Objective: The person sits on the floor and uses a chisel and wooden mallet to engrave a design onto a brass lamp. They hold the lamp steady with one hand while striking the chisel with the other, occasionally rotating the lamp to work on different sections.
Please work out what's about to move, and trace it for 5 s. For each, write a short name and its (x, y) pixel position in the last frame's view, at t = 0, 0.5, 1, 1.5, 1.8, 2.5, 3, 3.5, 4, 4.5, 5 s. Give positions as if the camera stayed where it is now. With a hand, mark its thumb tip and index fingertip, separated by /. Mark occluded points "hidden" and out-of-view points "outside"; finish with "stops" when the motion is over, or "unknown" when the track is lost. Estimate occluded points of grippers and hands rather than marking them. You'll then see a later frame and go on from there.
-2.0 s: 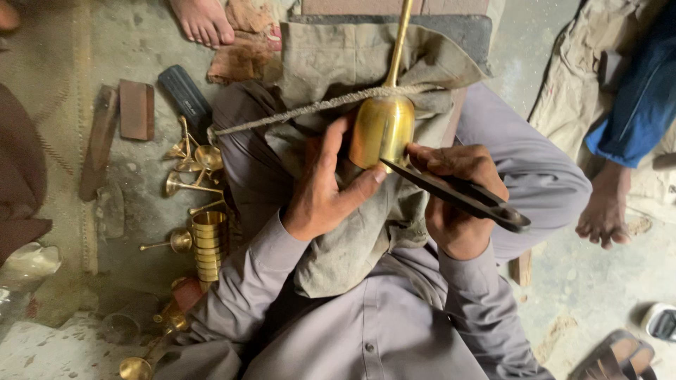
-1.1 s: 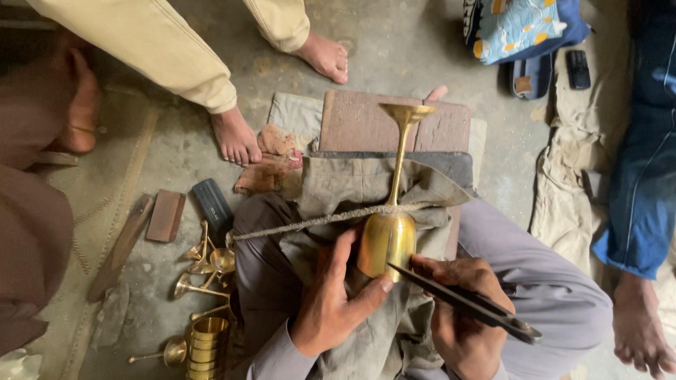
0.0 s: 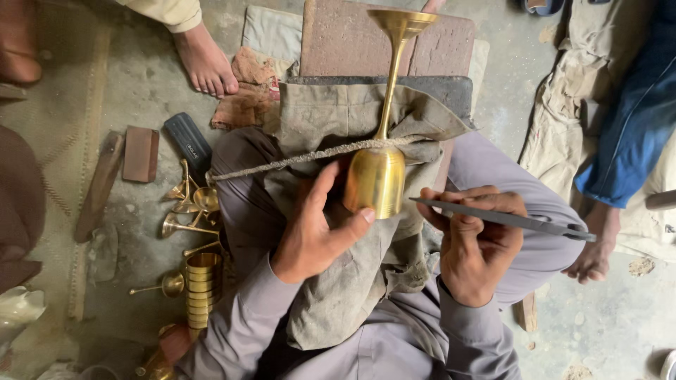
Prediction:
plain brass goblet: (379, 158) (381, 155) (381, 152) (383, 160) (382, 163) (391, 156) (387, 159) (386, 157) (393, 156) (393, 149) (399, 150)
dark metal divider compass: (505, 218) (484, 217) (486, 218) (478, 230) (441, 238) (426, 228) (426, 229) (432, 228) (479, 208) (493, 207) (481, 215)
left hand: (372, 217)/(339, 160) (386, 223)/(346, 158) (387, 220)/(346, 156) (387, 226)/(347, 163) (386, 226)/(347, 166) (394, 220)/(354, 159) (390, 223)/(359, 162) (391, 221)/(355, 159) (381, 214)/(363, 158) (398, 215)/(357, 158) (402, 212)/(358, 158)
right hand: (470, 212)/(472, 202) (454, 212)/(454, 201) (451, 209)/(451, 202) (439, 220)/(447, 213) (422, 218)/(426, 221) (419, 223)/(413, 209) (411, 218)/(413, 217) (414, 215)/(415, 217) (447, 206)/(452, 202) (462, 207)/(463, 203) (455, 214)/(452, 204)

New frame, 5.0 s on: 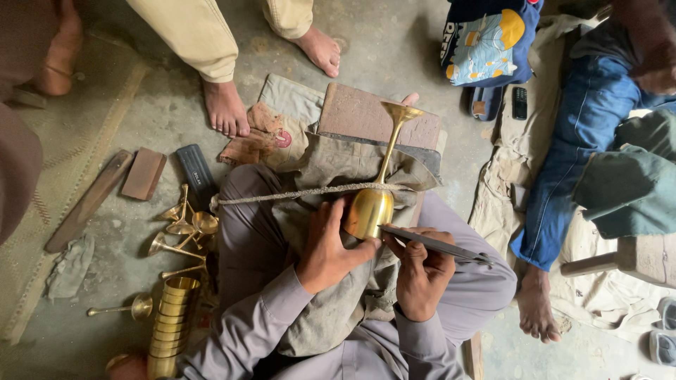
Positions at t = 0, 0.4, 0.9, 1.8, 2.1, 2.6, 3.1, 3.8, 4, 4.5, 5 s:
dark metal divider compass: (436, 245) (434, 249) (397, 251) (405, 240) (430, 243) (440, 244) (430, 247) (376, 247) (382, 243) (410, 247) (449, 234)
right hand: (419, 242)/(416, 237) (414, 243)/(415, 240) (396, 246)/(390, 235) (397, 235)/(389, 231) (404, 237)/(412, 236) (420, 244)/(421, 237) (405, 241)/(409, 239) (385, 252)/(371, 228) (388, 244)/(377, 230) (397, 238)/(397, 241) (435, 237)/(434, 230)

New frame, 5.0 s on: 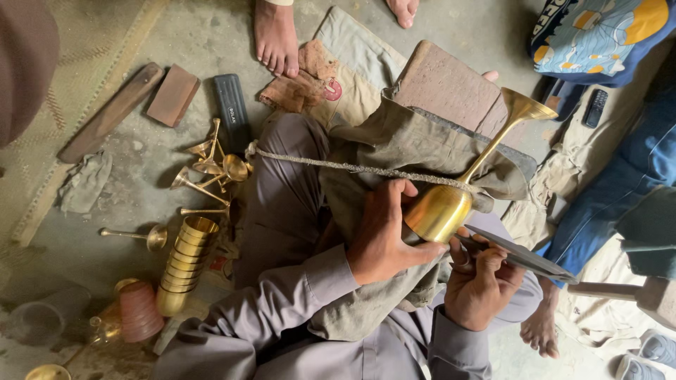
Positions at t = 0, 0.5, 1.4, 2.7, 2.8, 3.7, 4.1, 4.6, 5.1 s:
dark metal divider compass: (518, 253) (502, 241) (499, 239) (505, 252) (507, 253) (493, 237) (495, 235) (493, 245) (490, 249)
left hand: (440, 247)/(412, 189) (435, 243)/(413, 183) (441, 250)/(416, 193) (433, 241)/(415, 188) (438, 243)/(418, 193) (451, 246)/(479, 219) (450, 238)/(480, 219) (447, 231)/(489, 228) (440, 227)/(480, 227)
right hand: (500, 251)/(499, 243) (495, 242)/(490, 235) (491, 241)/(486, 232) (491, 253)/(490, 247) (491, 254)/(491, 248) (477, 241)/(483, 238) (474, 235)/(483, 233) (468, 236)/(473, 238) (463, 238)/(475, 237)

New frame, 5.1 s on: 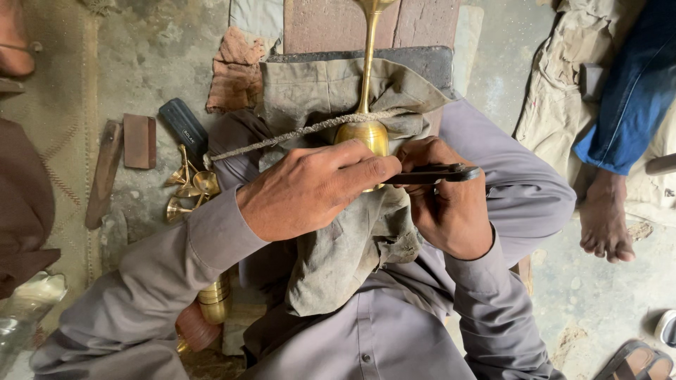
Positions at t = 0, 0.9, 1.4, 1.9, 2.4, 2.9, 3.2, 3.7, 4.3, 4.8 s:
dark metal divider compass: (433, 175) (439, 177) (443, 179) (459, 172) (434, 196) (432, 193) (433, 193) (437, 194) (434, 198) (450, 204)
left hand: (358, 178)/(395, 161) (370, 179)/(402, 164) (369, 180)/(402, 164) (339, 142)/(346, 117) (345, 186)/(364, 165) (361, 188)/(383, 168) (358, 189)/(388, 171) (359, 189)/(386, 171) (357, 193)/(383, 173) (143, 250)/(140, 232)
right hand: (407, 174)/(411, 169) (414, 168)/(419, 168) (408, 168)/(412, 171) (429, 167)/(432, 163) (407, 181)/(413, 180) (410, 179)/(414, 177) (410, 180)/(413, 178) (406, 180)/(410, 178) (400, 175)/(405, 180) (449, 188)/(453, 177)

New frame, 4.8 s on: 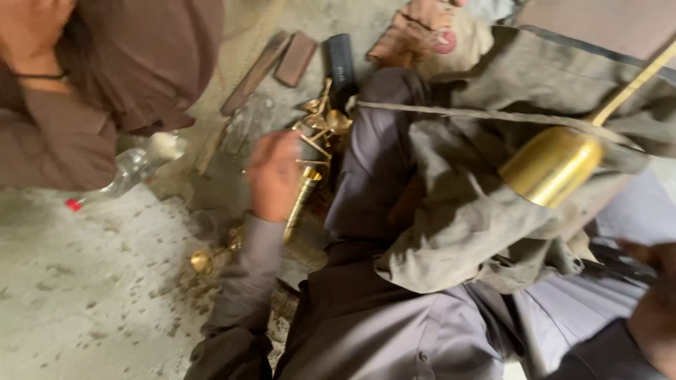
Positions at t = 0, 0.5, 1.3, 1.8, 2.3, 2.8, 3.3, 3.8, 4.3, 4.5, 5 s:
dark metal divider compass: (628, 266) outside outside outside outside outside outside outside outside outside outside
engraved brass goblet: (220, 251) (283, 250) (563, 245) outside outside outside outside (656, 216) (651, 223) (662, 225) (673, 233)
left hand: (290, 157)/(298, 140) (233, 244)/(226, 239) (517, 181)/(554, 80) outside outside outside outside outside outside outside outside

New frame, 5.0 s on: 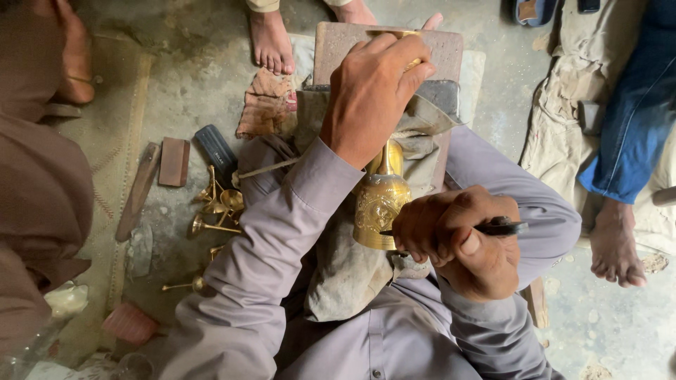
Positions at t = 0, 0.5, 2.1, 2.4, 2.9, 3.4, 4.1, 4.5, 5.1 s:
dark metal divider compass: (473, 228) (483, 239) (505, 204) (441, 162) (439, 160) (438, 167) (457, 178) stops
left hand: (431, 69)/(421, 57) (436, 69)/(426, 60) (233, 231)/(221, 215) (393, 201)/(404, 159) (420, 189)/(430, 156) (419, 190)/(429, 164) (404, 195)/(437, 171) (401, 194)/(441, 170) (403, 191)/(436, 167)
right hand: (470, 242)/(449, 254) (491, 250)/(465, 259) (511, 222)/(519, 201) (454, 189)/(463, 152) (446, 177)/(451, 156) (444, 183)/(449, 162) (452, 184)/(459, 170) (457, 182)/(460, 172) (461, 182)/(463, 170)

